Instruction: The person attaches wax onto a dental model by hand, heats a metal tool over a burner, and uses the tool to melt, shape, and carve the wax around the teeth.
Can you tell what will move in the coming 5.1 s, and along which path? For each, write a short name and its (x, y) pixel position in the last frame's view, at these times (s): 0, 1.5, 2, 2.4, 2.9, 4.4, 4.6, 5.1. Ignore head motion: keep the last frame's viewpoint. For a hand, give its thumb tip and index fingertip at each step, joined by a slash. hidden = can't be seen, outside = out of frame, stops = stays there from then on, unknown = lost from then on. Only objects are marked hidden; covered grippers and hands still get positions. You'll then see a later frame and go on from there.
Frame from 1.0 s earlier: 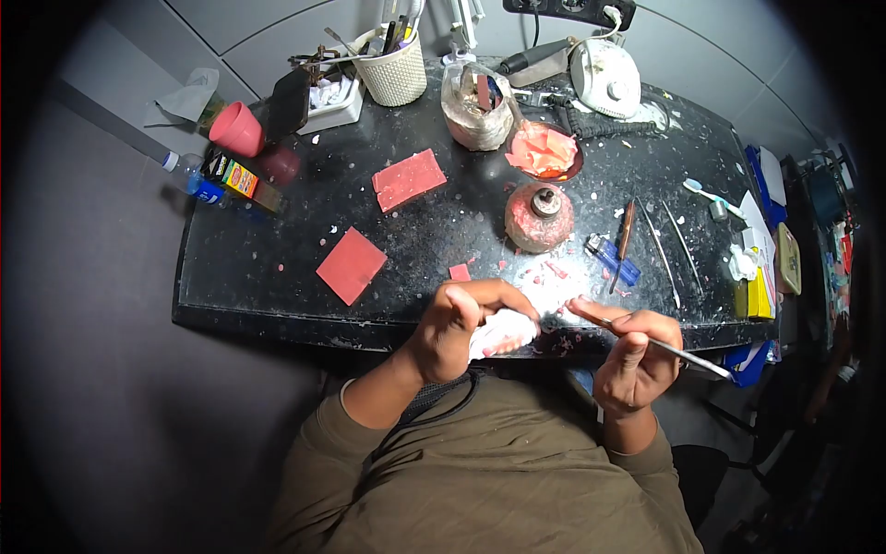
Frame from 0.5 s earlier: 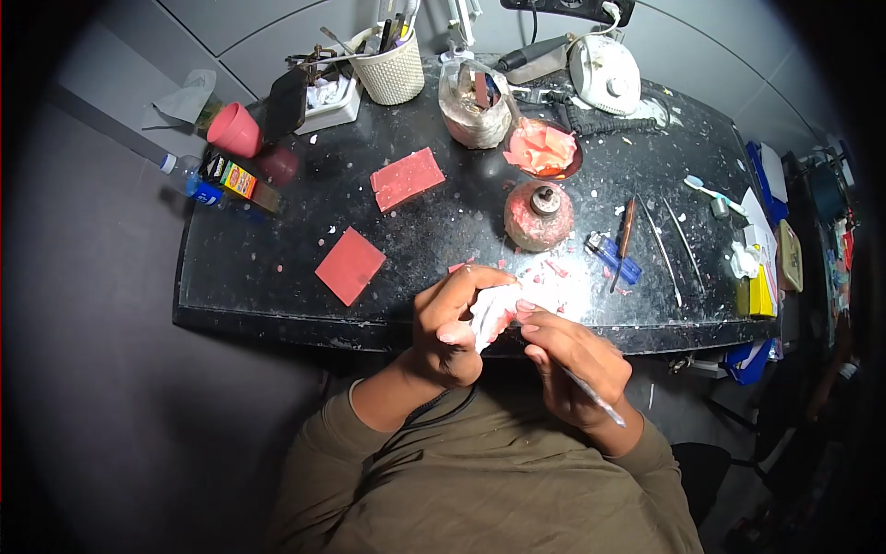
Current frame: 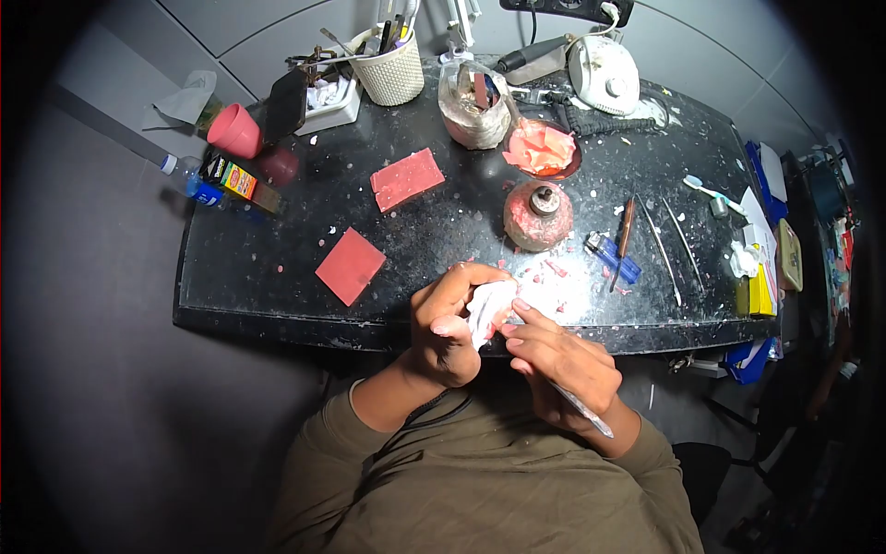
white dental model with pink wax: (490, 310) (489, 307) (489, 305) (493, 312) (492, 311) (488, 342) stops
metal wax carving knife: (559, 382) (553, 384) (554, 380) (621, 331) (571, 359) (588, 373) (586, 372) (624, 362)
left hand: (437, 333)/(500, 277) (406, 303)/(502, 271) (401, 290)/(504, 270) (401, 298)/(507, 280) (422, 314)/(505, 276) (405, 291)/(507, 319) (399, 280)/(508, 317) (402, 252)/(491, 308)
right hand: (517, 353)/(520, 337) (508, 356)/(514, 346) (506, 356)/(510, 345) (601, 339)/(598, 326) (530, 340)/(533, 324) (541, 365)/(542, 353) (540, 363)/(541, 351) (594, 345)/(587, 333)

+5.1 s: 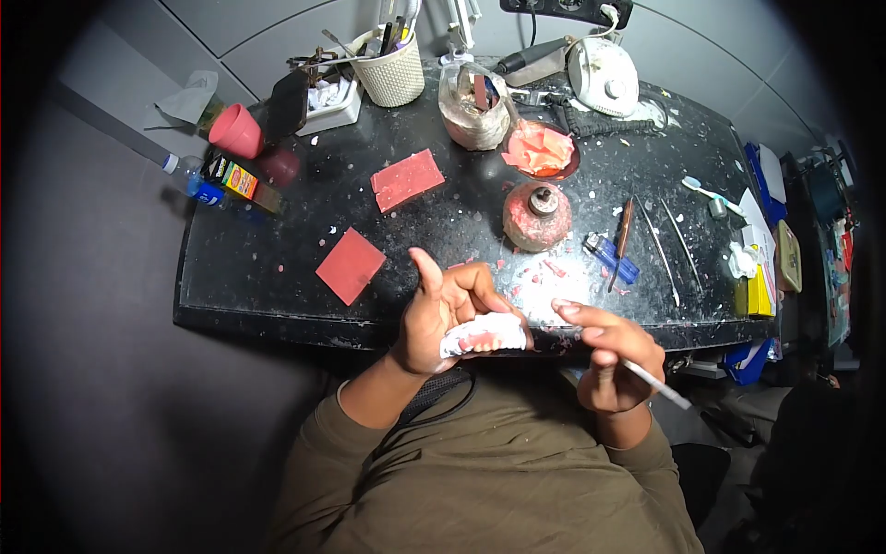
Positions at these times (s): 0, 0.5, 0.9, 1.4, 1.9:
white dental model with pink wax: (483, 337) (491, 315) (489, 312) (483, 326) (481, 314)
metal wax carving knife: (622, 360) (572, 365) (561, 369) (574, 364) (549, 384)
left hand: (402, 252)/(490, 308) (431, 306)/(491, 288) (427, 311)/(484, 286) (380, 268)/(485, 311) (377, 271)/(481, 295)
right hand: (591, 343)/(584, 332) (530, 339)/(534, 326) (518, 344)/(522, 332) (527, 349)/(530, 339) (502, 359)/(504, 349)

